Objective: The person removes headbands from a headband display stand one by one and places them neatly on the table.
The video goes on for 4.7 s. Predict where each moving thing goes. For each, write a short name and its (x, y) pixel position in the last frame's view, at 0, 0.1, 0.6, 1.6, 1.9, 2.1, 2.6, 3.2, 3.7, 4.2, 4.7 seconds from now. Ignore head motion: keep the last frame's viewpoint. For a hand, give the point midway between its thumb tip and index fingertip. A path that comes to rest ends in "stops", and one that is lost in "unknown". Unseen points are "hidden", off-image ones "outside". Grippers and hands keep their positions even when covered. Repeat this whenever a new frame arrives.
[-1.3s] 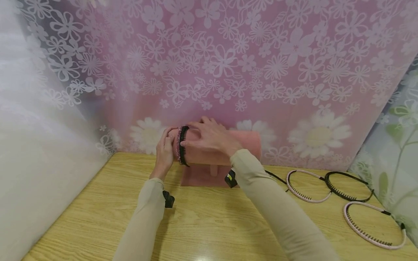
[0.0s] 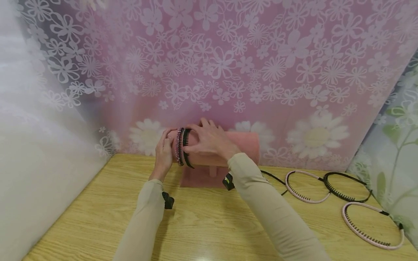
black toothed headband: (185, 147) (185, 147) (188, 147) (196, 148) (199, 148) (201, 148) (206, 148) (211, 148) (216, 149) (222, 149) (227, 150)
right hand: (189, 137) (189, 138) (192, 138) (201, 139) (204, 139) (206, 139) (211, 140) (215, 140) (220, 140) (226, 141) (231, 142)

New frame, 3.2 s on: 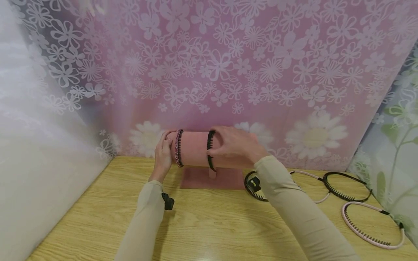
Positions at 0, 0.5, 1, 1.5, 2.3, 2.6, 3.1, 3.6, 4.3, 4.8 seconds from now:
black toothed headband: (210, 149) (215, 150) (221, 150) (225, 150) (229, 151) (232, 151) (238, 151) (244, 151) (250, 151) (254, 151)
right hand: (213, 141) (219, 141) (224, 142) (229, 143) (232, 143) (235, 142) (240, 143) (246, 144) (252, 144) (255, 144)

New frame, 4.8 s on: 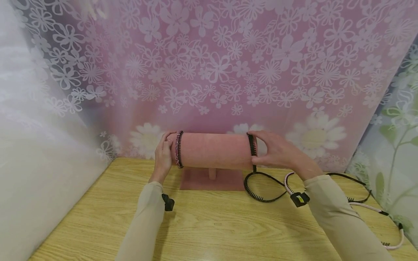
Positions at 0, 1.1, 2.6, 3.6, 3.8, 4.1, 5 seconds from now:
black toothed headband: (253, 152) (255, 150) (278, 162) (291, 185) (293, 190) (298, 196) (310, 211)
right hand: (254, 145) (260, 152) (285, 172) (302, 199) (305, 204) (309, 210) (322, 230)

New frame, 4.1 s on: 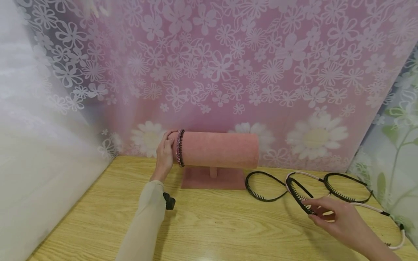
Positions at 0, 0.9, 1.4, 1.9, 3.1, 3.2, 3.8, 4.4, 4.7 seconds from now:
black toothed headband: (300, 196) (310, 210) (318, 224) (315, 228) (312, 220) stops
right hand: (310, 210) (323, 230) (330, 244) (319, 248) (315, 216) (312, 208) (296, 182) (276, 167) (265, 162)

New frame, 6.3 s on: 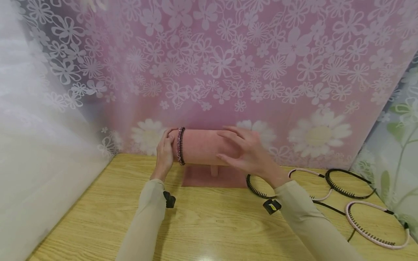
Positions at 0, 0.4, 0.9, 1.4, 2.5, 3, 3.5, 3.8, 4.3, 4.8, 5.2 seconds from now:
pink beaded headband: (180, 146) (180, 146) (180, 146) (180, 146) (179, 146) (179, 146) (181, 146) (183, 147) (188, 146) stops
right hand: (222, 145) (213, 143) (200, 143) (192, 144) (184, 142) (184, 144) (185, 141) (188, 139) (192, 135) (191, 138) (194, 138)

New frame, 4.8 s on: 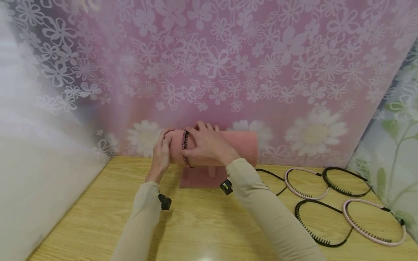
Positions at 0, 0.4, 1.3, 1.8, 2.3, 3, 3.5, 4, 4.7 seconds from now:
pink beaded headband: (184, 147) (187, 147) (197, 148) (203, 148) (209, 148) (220, 148) (223, 149) (226, 149) (228, 149)
left hand: (176, 132) (177, 131) (182, 131) (182, 132) (183, 132) stops
right hand: (188, 139) (190, 139) (202, 139) (206, 140) (212, 140) (222, 141) (225, 141) (229, 141) (232, 141)

